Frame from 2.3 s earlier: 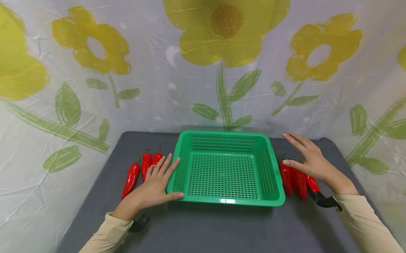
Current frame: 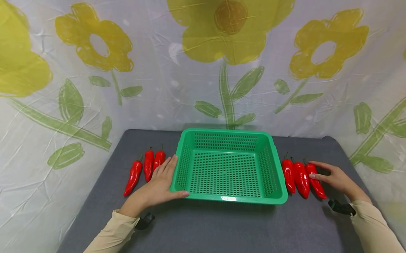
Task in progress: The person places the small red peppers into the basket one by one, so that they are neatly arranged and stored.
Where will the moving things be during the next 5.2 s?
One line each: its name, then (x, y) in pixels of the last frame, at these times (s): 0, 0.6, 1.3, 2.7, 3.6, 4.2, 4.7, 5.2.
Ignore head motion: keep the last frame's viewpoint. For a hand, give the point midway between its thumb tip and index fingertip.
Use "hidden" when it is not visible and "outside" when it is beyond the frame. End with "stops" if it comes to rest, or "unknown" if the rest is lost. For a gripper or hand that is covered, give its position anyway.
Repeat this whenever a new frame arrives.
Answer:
small red pepper: (315, 181) (316, 181) (318, 179) (312, 166) (297, 159) (281, 159) (272, 159) (262, 159)
right hand: (305, 169) (305, 167) (307, 166) (304, 154) (289, 148) (274, 146) (265, 146) (254, 146)

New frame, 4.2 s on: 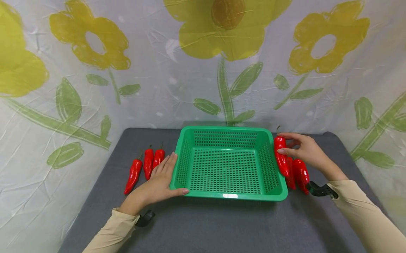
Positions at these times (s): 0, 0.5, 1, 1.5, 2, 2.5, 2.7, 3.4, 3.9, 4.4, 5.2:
small red pepper: (281, 155) (272, 155) (262, 156) (252, 156) (244, 155) (234, 155) (230, 155) (218, 157) (211, 158) (205, 161) (198, 164)
right hand: (274, 143) (264, 143) (254, 143) (244, 143) (237, 143) (226, 143) (223, 143) (211, 146) (204, 147) (199, 150) (193, 155)

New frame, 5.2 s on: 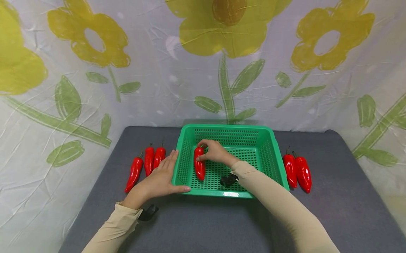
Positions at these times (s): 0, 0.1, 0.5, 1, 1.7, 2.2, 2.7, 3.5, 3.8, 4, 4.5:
right hand: (193, 153) (193, 153) (192, 153) (191, 153) (189, 154) (189, 154) (189, 153) (197, 141) (206, 135) (213, 132) (234, 125)

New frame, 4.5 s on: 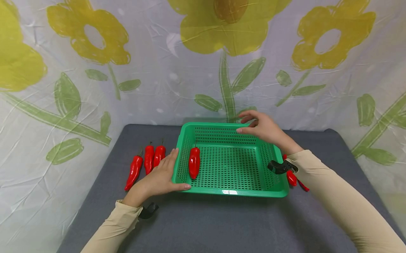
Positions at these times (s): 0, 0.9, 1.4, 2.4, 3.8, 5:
small red pepper: (303, 186) (303, 186) (303, 186) (303, 186) (303, 186) (302, 176)
right hand: (234, 123) (272, 121) (282, 125) (293, 139) (297, 155) (296, 161)

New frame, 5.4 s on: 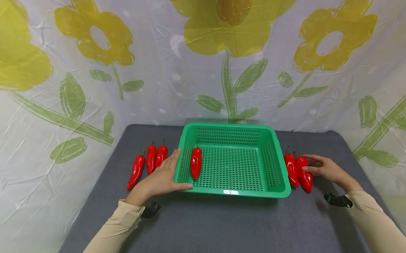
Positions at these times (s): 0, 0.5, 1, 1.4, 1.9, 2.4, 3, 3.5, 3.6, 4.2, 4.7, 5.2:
small red pepper: (304, 174) (304, 174) (304, 174) (304, 174) (304, 174) (305, 174) (305, 169) (302, 162) (301, 161) (294, 152) (286, 148) (276, 146)
right hand: (298, 162) (297, 162) (298, 162) (298, 162) (298, 161) (298, 161) (298, 156) (295, 149) (294, 148) (287, 139) (279, 135) (269, 133)

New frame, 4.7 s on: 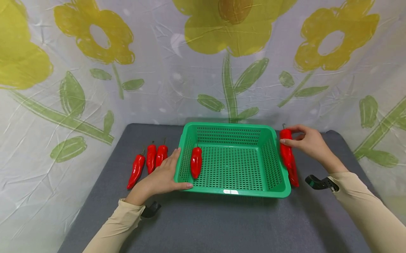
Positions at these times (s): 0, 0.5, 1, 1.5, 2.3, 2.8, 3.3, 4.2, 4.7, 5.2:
small red pepper: (286, 148) (276, 145) (266, 145) (256, 146) (241, 150) (232, 154) (226, 156) (216, 159) (212, 161) (209, 163)
right hand: (279, 135) (269, 133) (259, 133) (249, 134) (234, 139) (226, 142) (219, 145) (209, 148) (205, 150) (202, 152)

